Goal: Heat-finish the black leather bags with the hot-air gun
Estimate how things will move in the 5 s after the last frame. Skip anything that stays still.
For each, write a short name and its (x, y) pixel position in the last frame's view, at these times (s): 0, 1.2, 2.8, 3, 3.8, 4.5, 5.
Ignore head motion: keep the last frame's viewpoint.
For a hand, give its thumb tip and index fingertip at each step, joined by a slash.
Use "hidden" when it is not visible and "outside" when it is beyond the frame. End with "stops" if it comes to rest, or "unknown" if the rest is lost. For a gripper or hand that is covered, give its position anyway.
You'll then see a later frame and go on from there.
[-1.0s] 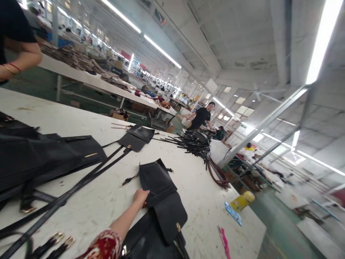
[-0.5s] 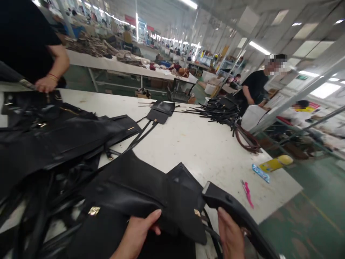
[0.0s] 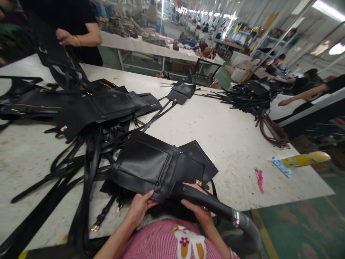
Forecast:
black hot-air gun with grey hose: (202, 200) (186, 192) hidden (200, 159) (161, 170) (145, 166) (149, 161)
black leather bag with gold clasp and zipper: (155, 167) (155, 168) (158, 176) (163, 177) (152, 181) (148, 179) (143, 182)
left hand: (156, 191)/(157, 191) (153, 185)/(154, 183) (141, 185)/(140, 183) (131, 173)/(129, 172) (123, 170)/(124, 170) (118, 172)/(119, 169) (112, 181)/(113, 176)
right hand: (184, 199)/(186, 186) (169, 193)/(170, 183) unknown

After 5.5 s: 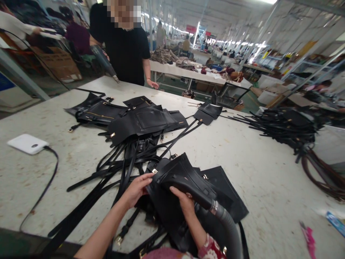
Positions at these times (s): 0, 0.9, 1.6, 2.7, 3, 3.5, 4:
black hot-air gun with grey hose: (190, 189) (197, 184) (190, 183) (183, 179) (171, 201) (199, 193) hidden
black leather bag with gold clasp and zipper: (177, 201) (170, 200) (167, 202) (165, 202) (170, 192) (165, 186) (164, 190)
left hand: (154, 181)/(157, 176) (173, 161)/(171, 164) (168, 160)/(170, 165) (150, 187)/(148, 191) (148, 190)/(147, 193) (130, 162)/(133, 162) (147, 211)/(143, 209)
right hand: (173, 188)/(177, 181) (181, 179)/(184, 176) (173, 175)/(178, 169) (168, 177)/(172, 170) (151, 204)/(154, 191) (181, 191)/(184, 183) unknown

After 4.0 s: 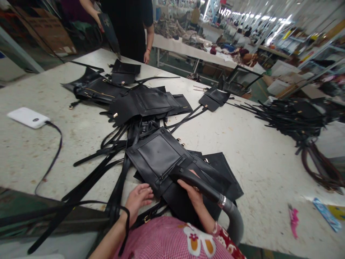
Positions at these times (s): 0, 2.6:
black leather bag with gold clasp and zipper: (166, 169) (170, 175)
left hand: (150, 186)/(146, 184) (161, 184)/(158, 181)

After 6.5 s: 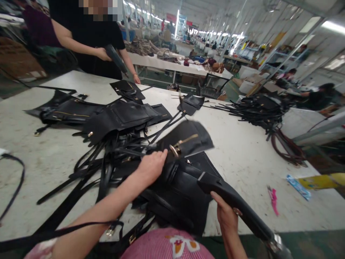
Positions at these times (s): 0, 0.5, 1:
black hot-air gun with grey hose: hidden (225, 200) (179, 185)
black leather bag with gold clasp and zipper: (175, 147) (171, 169) (168, 169)
left hand: (161, 163)/(167, 155) (161, 181)/(166, 171) (154, 182)/(164, 172)

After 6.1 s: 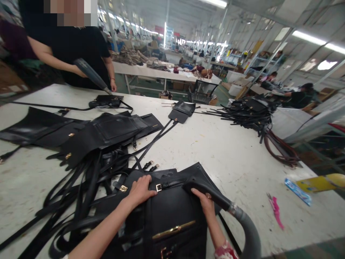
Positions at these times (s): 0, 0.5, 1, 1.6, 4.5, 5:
black hot-air gun with grey hose: (209, 192) (217, 198) (226, 206) (180, 184) (205, 182) (229, 207)
black leather bag with gold clasp and zipper: (164, 212) (154, 197) (110, 131) stops
black leather bag with gold clasp: (127, 193) (127, 193) (127, 193) (153, 208) (147, 206) (145, 204)
left hand: (155, 192)/(152, 185) (145, 177)/(142, 181) (144, 156)/(149, 149) (159, 186)/(161, 173) (177, 221)/(184, 199) (183, 220)/(186, 194)

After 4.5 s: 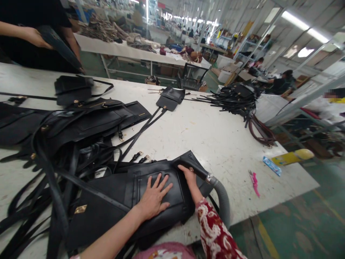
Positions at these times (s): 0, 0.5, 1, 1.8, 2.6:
black hot-air gun with grey hose: (194, 168) (216, 188) (201, 189) (193, 200) (160, 205)
black leather bag with gold clasp: (135, 198) (132, 196) (132, 196) (132, 196) (125, 208)
left hand: (167, 207)/(174, 186) (173, 204)/(176, 181) (173, 207)/(174, 181) (102, 243)/(98, 242) (98, 239)/(94, 250)
right hand: (179, 165)/(182, 164) (198, 177)/(199, 175) (185, 188)/(188, 185) (169, 208)/(171, 197) (141, 212)/(145, 202)

